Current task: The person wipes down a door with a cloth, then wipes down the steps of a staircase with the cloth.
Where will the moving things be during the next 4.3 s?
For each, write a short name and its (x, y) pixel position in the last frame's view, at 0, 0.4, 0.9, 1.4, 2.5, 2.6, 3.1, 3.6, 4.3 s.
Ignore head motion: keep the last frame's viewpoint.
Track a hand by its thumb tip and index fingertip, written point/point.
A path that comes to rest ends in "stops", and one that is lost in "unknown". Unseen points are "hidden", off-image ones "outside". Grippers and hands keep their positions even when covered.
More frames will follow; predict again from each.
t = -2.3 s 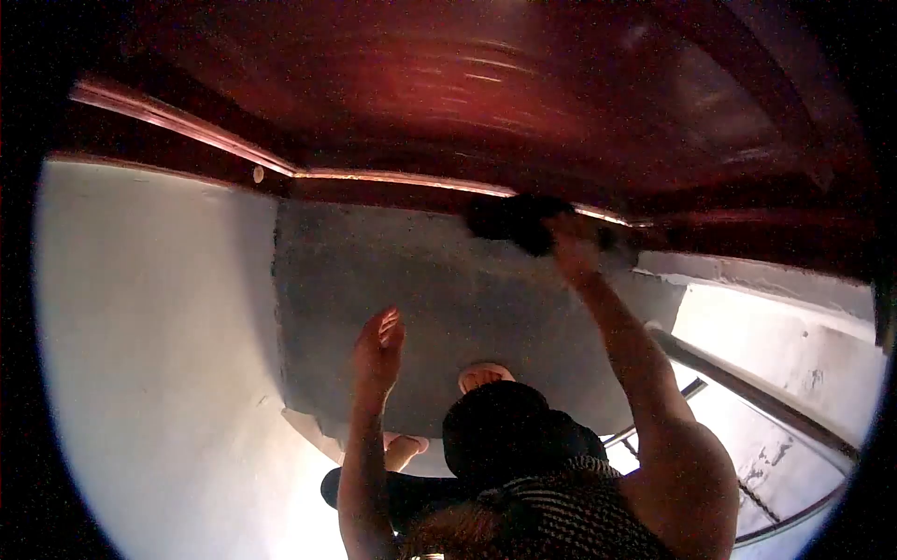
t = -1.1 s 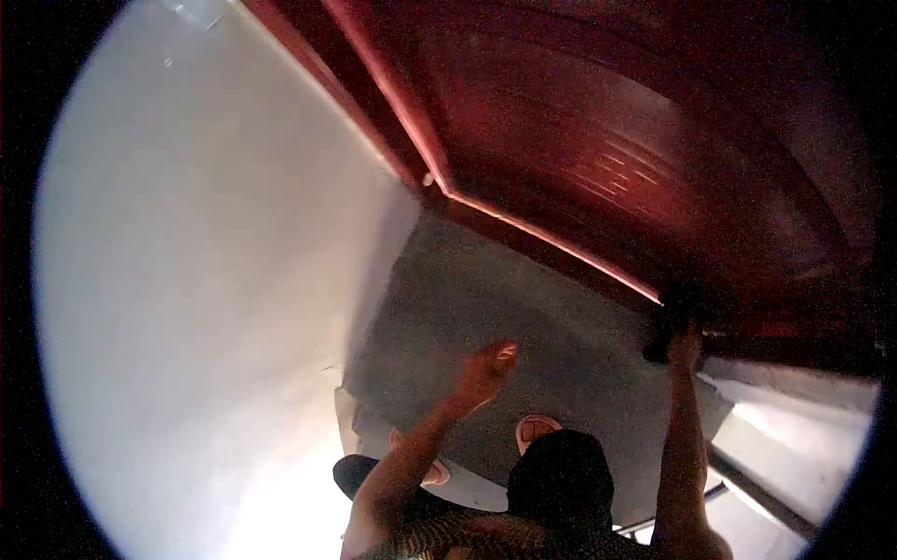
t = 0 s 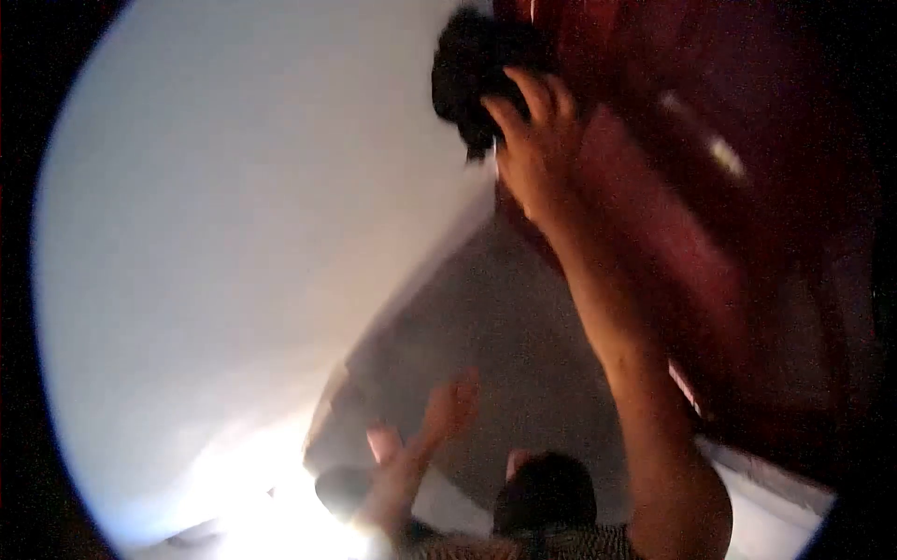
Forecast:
black cloth: (479, 77) (510, 259) (513, 263) (523, 323) (586, 323) (573, 331) (494, 437) (591, 539) (594, 529)
left hand: (468, 385)/(469, 372) (458, 398)/(460, 385) (450, 413)/(453, 399) (418, 429)/(412, 410) (462, 381)/(458, 362) (454, 385)/(451, 365) (388, 459)/(392, 442) (462, 474)/(477, 457) (544, 423)/(555, 399)
right hand: (509, 145)/(491, 104) (530, 267)/(532, 246) (495, 280)/(502, 264) (534, 320)/(542, 293) (574, 347)/(585, 332) (549, 354)/(561, 341) (486, 453)/(497, 438) (577, 543)/(605, 547) (576, 532)/(595, 534)

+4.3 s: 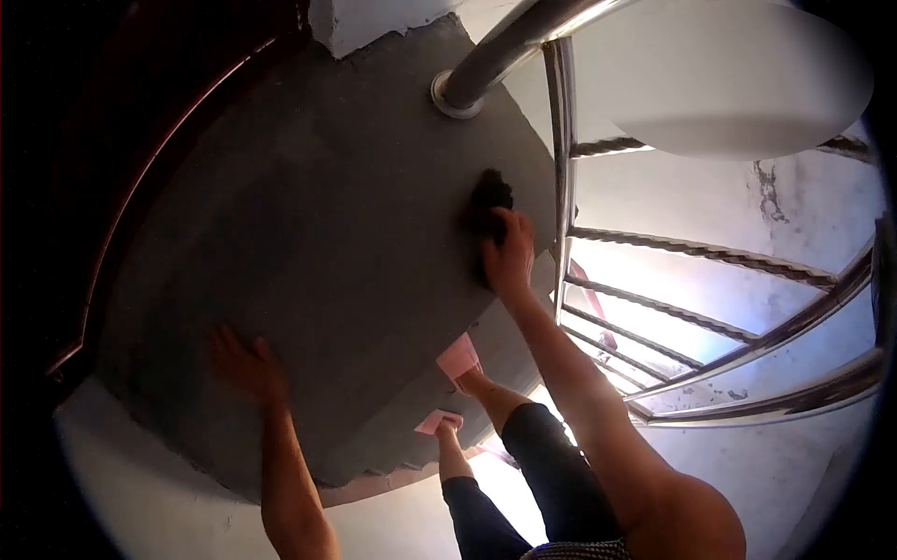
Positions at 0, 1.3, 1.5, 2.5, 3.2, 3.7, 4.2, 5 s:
black cloth: (488, 210) (516, 129) (418, 167) (252, 176) (417, 10) (379, 72) (294, 358) (304, 449)
left hand: (257, 335)/(221, 325) (256, 335)/(223, 322) (251, 332)/(221, 321) (256, 335)/(217, 322) (257, 338)/(222, 328) (258, 337)/(223, 326) (247, 349)/(220, 334) (283, 467)/(262, 449)
right hand: (487, 244)/(497, 211) (505, 145)/(511, 129) (411, 214)/(401, 192) (280, 215)/(277, 204) (408, 9)/outside (394, 82)/(402, 45) (333, 355)/(309, 342) (336, 449)/(315, 440)

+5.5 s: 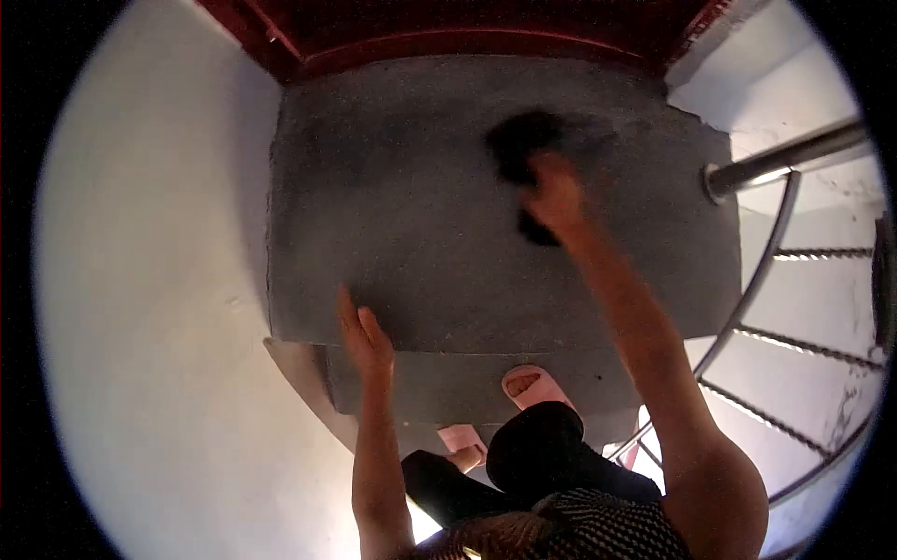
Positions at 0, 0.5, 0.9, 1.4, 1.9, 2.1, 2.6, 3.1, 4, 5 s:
black cloth: (524, 157) (359, 374) (435, 180) (440, 194) (649, 91) (634, 93) (387, 193) (625, 86) (391, 70) (288, 84)
left hand: (362, 308)/(345, 288) (275, 363)/(263, 343) (352, 289)/(330, 275) (363, 278)/(350, 259) (357, 285)/(333, 268) (362, 284)/(335, 266) (358, 287)/(327, 269) (362, 289)/(328, 269) (368, 294)/(331, 275) (370, 293)/(329, 274)
right hand: (530, 191)/(533, 165) (359, 349)/(344, 336) (467, 175)/(462, 132) (466, 211)/(445, 191) (648, 94)/(658, 82) (626, 92)/(636, 80) (397, 172)/(386, 159) (618, 85)/(634, 79) (382, 73)/(393, 56) (296, 93)/(287, 75)

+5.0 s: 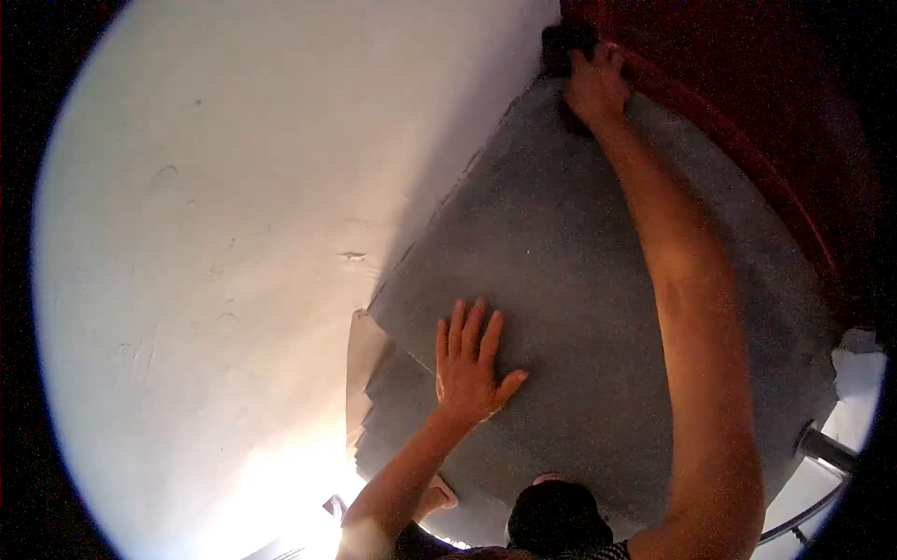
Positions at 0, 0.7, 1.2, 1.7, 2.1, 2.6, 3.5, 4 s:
black cloth: (570, 59) (492, 194) (378, 355) (581, 221) (412, 440) (587, 364) (393, 402) (596, 105)
left hand: (528, 371)/(494, 313) (399, 403)/(368, 376) (372, 406)/(363, 383) (370, 425)/(386, 398) (371, 417)/(385, 388) (424, 396)/(452, 371) (374, 401)/(398, 375) (453, 366)/(412, 358)
right hand: (573, 76)/(576, 50) (485, 179)/(499, 147) (390, 364)/(386, 343) (566, 212)/(571, 178) (434, 446)/(419, 429) (583, 401)/(593, 374) (419, 407)/(403, 388) (577, 104)/(595, 82)

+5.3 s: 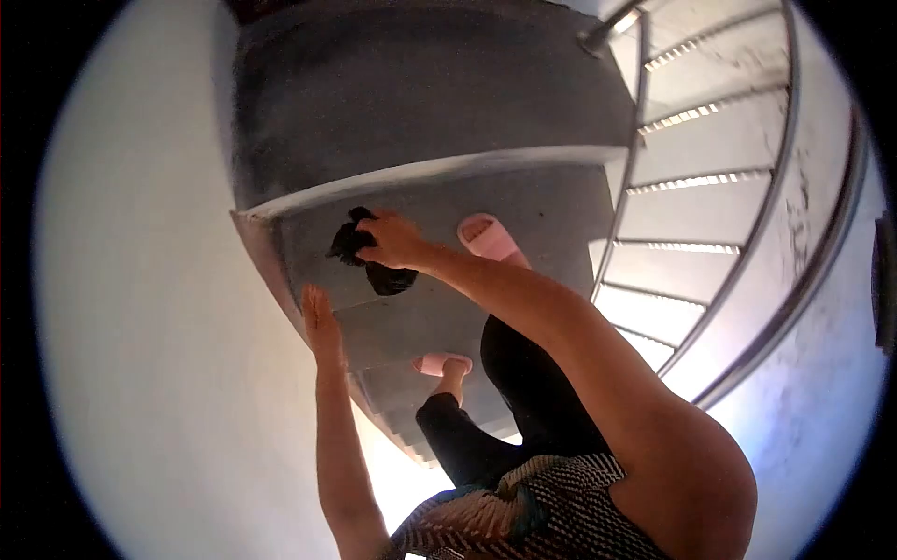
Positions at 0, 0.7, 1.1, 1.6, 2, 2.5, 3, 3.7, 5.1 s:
black cloth: (364, 249) (512, 204) (489, 219) (485, 75) (511, 227) (515, 215) (583, 214) (420, 216) (482, 217)
left hand: (321, 292)/(308, 285) (419, 139)/(409, 113) (414, 138)/(401, 113) (407, 141)/(397, 113) (405, 142)/(400, 120) (408, 140)/(400, 123) (421, 141)/(411, 120) (405, 139)/(394, 123) (437, 170)/(425, 154)
right hand: (360, 256)/(358, 229) (510, 209)/(521, 198) (495, 230)/(499, 213) (489, 89)/(492, 71) (514, 247)/(515, 229) (516, 237)/(519, 229) (575, 221)/(591, 217) (424, 236)/(421, 227) (485, 226)/(495, 213)

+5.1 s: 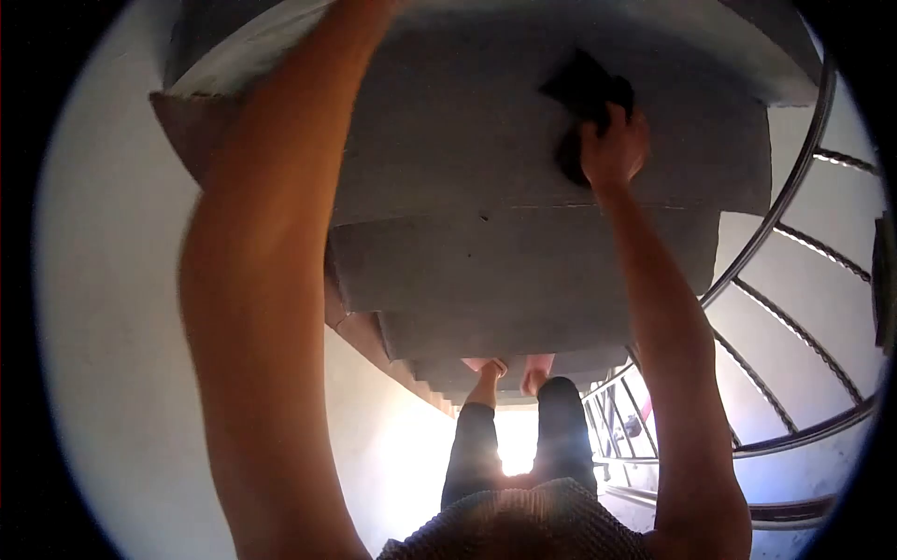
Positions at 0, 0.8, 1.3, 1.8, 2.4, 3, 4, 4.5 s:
black cloth: (586, 105) (375, 150) (447, 116) (374, 67) (301, 99) (187, 97) (219, 169) (245, 108)
left hand: outside (312, 242)/(301, 224) (317, 246)/(296, 236) (318, 215)/(285, 226) (339, 232)/(295, 242) (336, 225)/(292, 235) stops
right hand: (589, 122)/(609, 104) (399, 157)/(389, 133) (471, 112)/(468, 73) (378, 62)/(378, 40) (298, 105)/(299, 82) (204, 103)/(183, 100) (244, 169)/(216, 159) (271, 113)/(247, 109)

